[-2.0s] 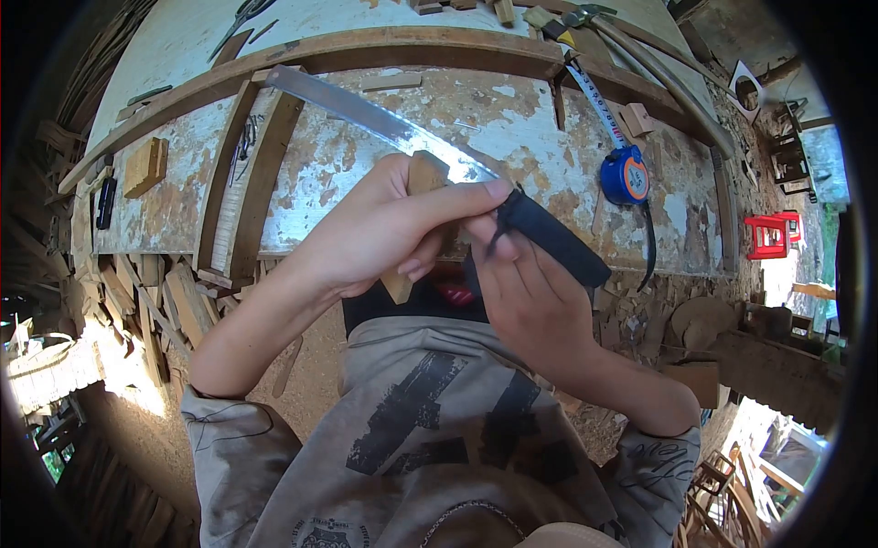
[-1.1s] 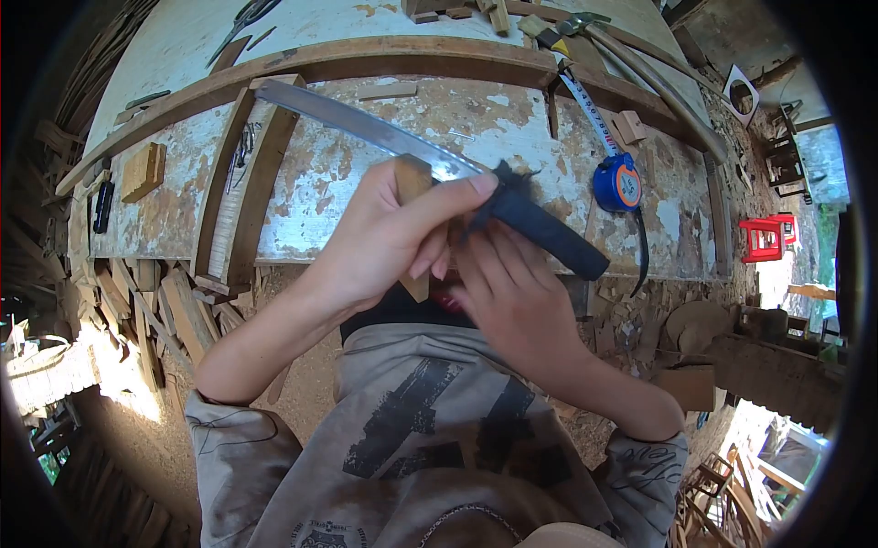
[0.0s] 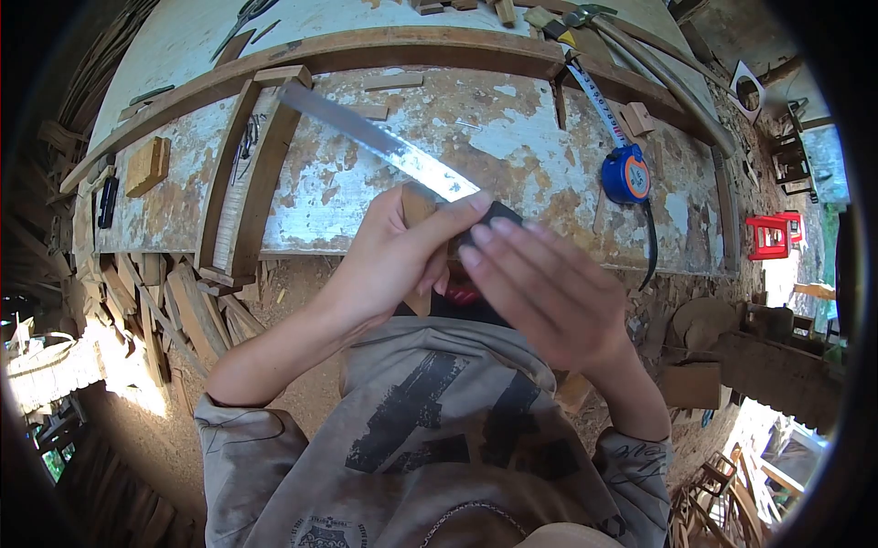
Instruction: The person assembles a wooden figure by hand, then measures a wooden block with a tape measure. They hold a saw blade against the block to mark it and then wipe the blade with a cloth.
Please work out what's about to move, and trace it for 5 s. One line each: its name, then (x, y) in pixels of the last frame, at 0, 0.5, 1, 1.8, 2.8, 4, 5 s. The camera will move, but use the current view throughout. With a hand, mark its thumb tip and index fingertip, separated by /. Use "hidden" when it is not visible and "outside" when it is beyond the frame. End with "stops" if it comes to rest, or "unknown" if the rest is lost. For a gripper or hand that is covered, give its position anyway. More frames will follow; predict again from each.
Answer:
saw blade with black cloth-wrapped grip: (425, 170) (427, 169) (464, 142) (420, 184) (437, 160) (447, 112) (689, 124)
flat rectangular wooden block: (418, 240) (418, 242) (432, 219) (430, 234) (432, 226) (442, 216) (505, 231)
left hand: (475, 199)/(470, 237) (480, 195)/(470, 235) (496, 213)/(484, 216) (516, 247)/(503, 245) (517, 263)/(493, 229) (515, 214)/(489, 216) (540, 233)/(529, 217)
right hand: (505, 285)/(480, 247) (520, 288)/(493, 246) (552, 274)/(541, 231) (544, 300)/(537, 264) (547, 282)/(556, 250) (538, 266)/(539, 239) (676, 189)/(693, 193)

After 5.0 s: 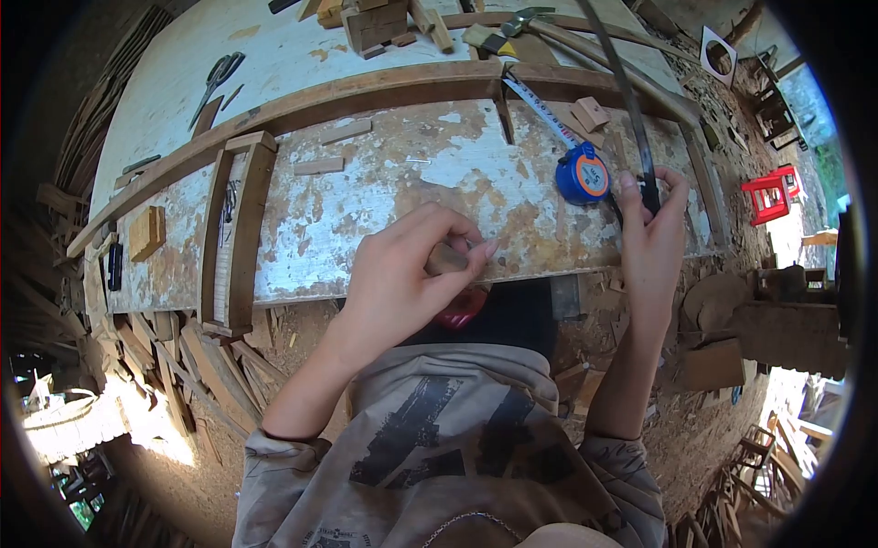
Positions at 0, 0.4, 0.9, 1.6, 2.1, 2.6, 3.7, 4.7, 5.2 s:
saw blade with black cloth-wrapped grip: (631, 107) (577, 93) (734, 195) (692, 240) (677, 234) (655, 230) (655, 207) (661, 247) (644, 230)
flat rectangular wooden block: (447, 259) (466, 245) (535, 230) (594, 199) (618, 221) (611, 217) (589, 187) stops
blue tape measure: (582, 174) (586, 175) (662, 256) (617, 304) (606, 297) (601, 288) (611, 264) (611, 262) (613, 256)
left hand: (482, 254)/(468, 242) (474, 260)/(459, 219) (536, 254)/(550, 204) (615, 164)/(607, 170) (632, 179)/(627, 194) (634, 184)/(622, 178) (603, 149)/(603, 159) stops
right hand: (627, 178)/(653, 177) (560, 193)/(606, 165) (651, 274)/(661, 242) (613, 321)/(616, 289) (600, 313)/(605, 281) (593, 301)/(599, 278) (619, 266)/(623, 275) (741, 245)/(737, 248) (726, 211)/(722, 215)

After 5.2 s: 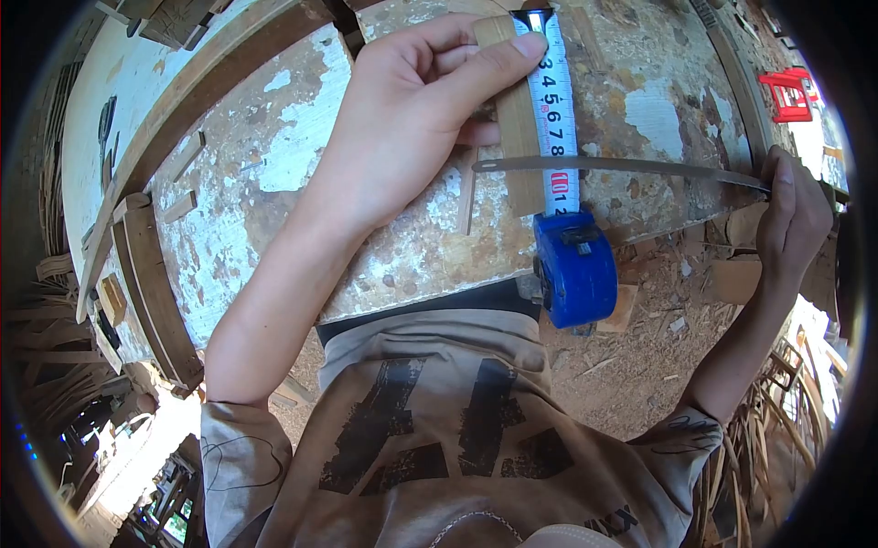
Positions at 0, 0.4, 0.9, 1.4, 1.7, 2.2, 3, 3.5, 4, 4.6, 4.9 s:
saw blade with black cloth-wrapped grip: (652, 167) (644, 165) (636, 163) (603, 155) (560, 149) (531, 155) (535, 149) (532, 148) (526, 152) (532, 153) (535, 150)
flat rectangular wooden block: (516, 118) (515, 116) (513, 117) (491, 121) (476, 128) (464, 131) (461, 131) (459, 132) (460, 130) (466, 131) (459, 132)
blue tape measure: (575, 269) (574, 268) (573, 268) (570, 271) (567, 277) (562, 272) (561, 274) (559, 276) (560, 274) (558, 275) (550, 276)
left hand: (529, 38)/(547, 60) (532, 35)/(550, 57) (528, 35)/(546, 63) (514, 53)/(514, 63) (507, 58)/(501, 73) (480, 63)/(482, 75) (480, 66)/(471, 91) stops
right hand: (789, 162)/(778, 158) (780, 150)/(770, 150) (777, 150)/(763, 143) (763, 147)/(750, 137) (736, 127)/(727, 120) (720, 136)/(711, 130) (726, 139)/(717, 132) (726, 139)/(716, 131) (712, 135)/(704, 130) (725, 145)/(712, 135) (738, 143)/(723, 150)

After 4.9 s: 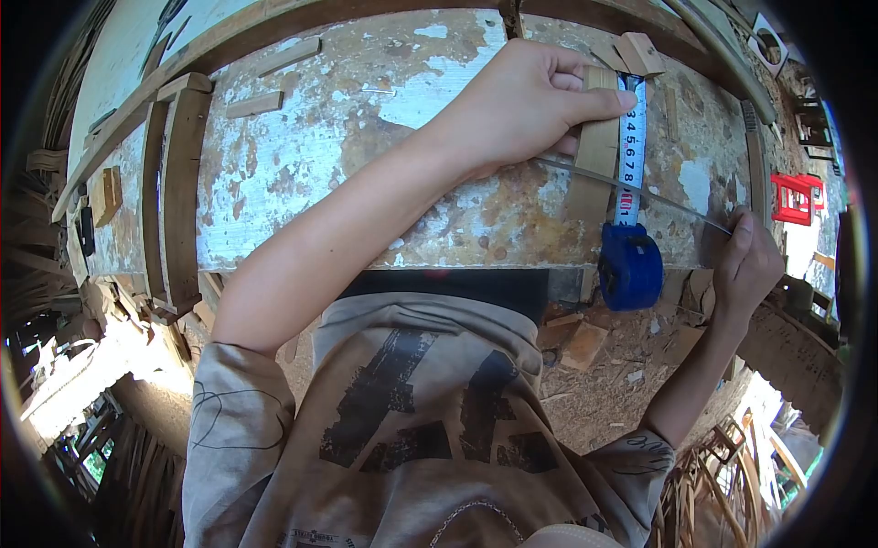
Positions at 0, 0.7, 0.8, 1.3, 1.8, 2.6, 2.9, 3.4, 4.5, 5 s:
saw blade with black cloth-wrapped grip: (604, 179) (601, 178) (601, 184) (784, 205) (787, 209) (779, 230) (784, 274) (790, 249) (665, 219) (659, 218)
left hand: (634, 114)/(610, 118) (629, 110)/(616, 109) (631, 112)/(614, 110) (631, 100)/(618, 117) (629, 102)/(620, 115) (647, 112)/(633, 105) (652, 119)/(634, 113) (642, 109)/(632, 103) (643, 93)/(637, 102) (652, 95)/(645, 106)
right hand: (751, 217)/(737, 220) (731, 212)/(721, 223) (728, 221)/(719, 243) (711, 284)/(691, 239) (711, 295)/(697, 259) (604, 305)/(651, 250) (593, 309)/(644, 254) (606, 303)/(642, 257) (760, 221)/(752, 218) (757, 220)/(749, 219)

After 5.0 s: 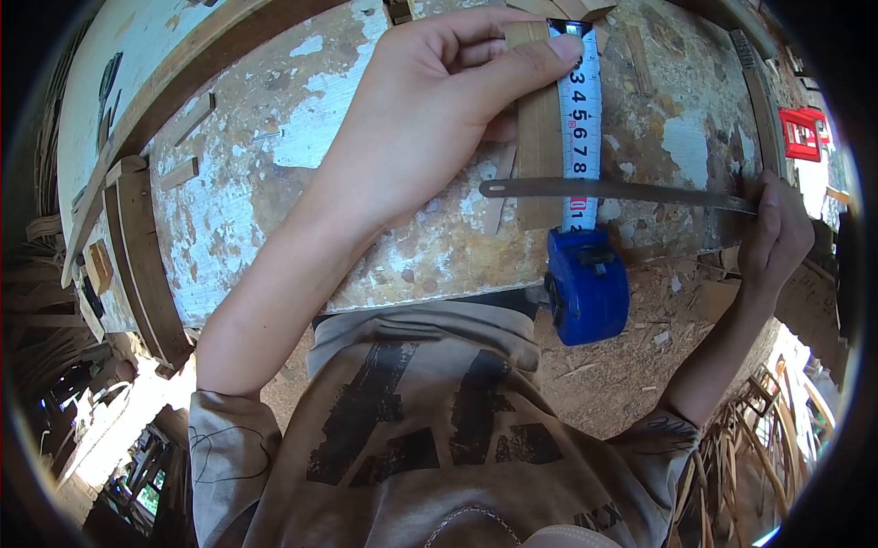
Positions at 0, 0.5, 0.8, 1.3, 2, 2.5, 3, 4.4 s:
saw blade with black cloth-wrapped grip: (648, 193) (645, 194) (644, 192) (645, 190) (645, 189) (644, 189) (637, 185) (488, 128)
flat rectangular wooden block: (538, 127) (536, 127) (536, 128) (536, 126) (537, 127) (535, 129) (531, 128) (346, 118)
blue tape measure: (587, 285) (586, 285) (587, 287) (586, 285) (587, 286) (584, 286) (585, 286) (550, 186)
left hand: (578, 41)/(583, 57) (578, 39)/(581, 57) (573, 40)/(582, 58) (569, 38)/(581, 61) (567, 40)/(583, 63) (565, 41)/(582, 60) (562, 40)/(572, 53) (319, 41)/(353, 23)
right hand: (771, 186)/(761, 183) (778, 192)/(770, 171) (777, 190)/(770, 170) (773, 184)/(764, 172) (773, 185)/(763, 174) (772, 182)/(761, 177) (771, 179)/(759, 176) (712, 98)/(705, 100)

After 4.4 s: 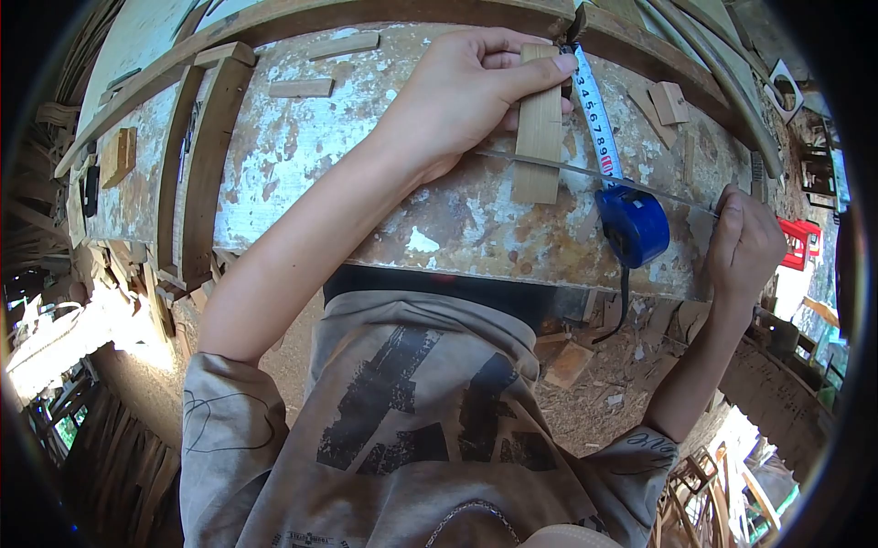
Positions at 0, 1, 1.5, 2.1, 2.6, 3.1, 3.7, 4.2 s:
saw blade with black cloth-wrapped grip: (583, 171) (538, 211) (525, 217) (529, 218) (533, 224) (516, 234) (518, 238) (521, 241)
flat rectangular wooden block: (539, 125) (469, 163) (472, 177) (473, 185) (467, 198) (468, 180) stops
left hand: (568, 72)/(565, 66) (499, 102)/(483, 81) (502, 130)/(483, 95) (507, 143)/(482, 107) (468, 229)/(489, 140) (433, 228)/(440, 192) (423, 223)/(423, 202) (426, 226)/(426, 205)
right hand: (731, 197)/(724, 197) (701, 252)/(699, 249) (675, 267)/(675, 268) (669, 261)/(667, 262) (666, 258)/(664, 261) (659, 253)/(659, 264) (656, 249)/(655, 260) (657, 248)/(654, 259)

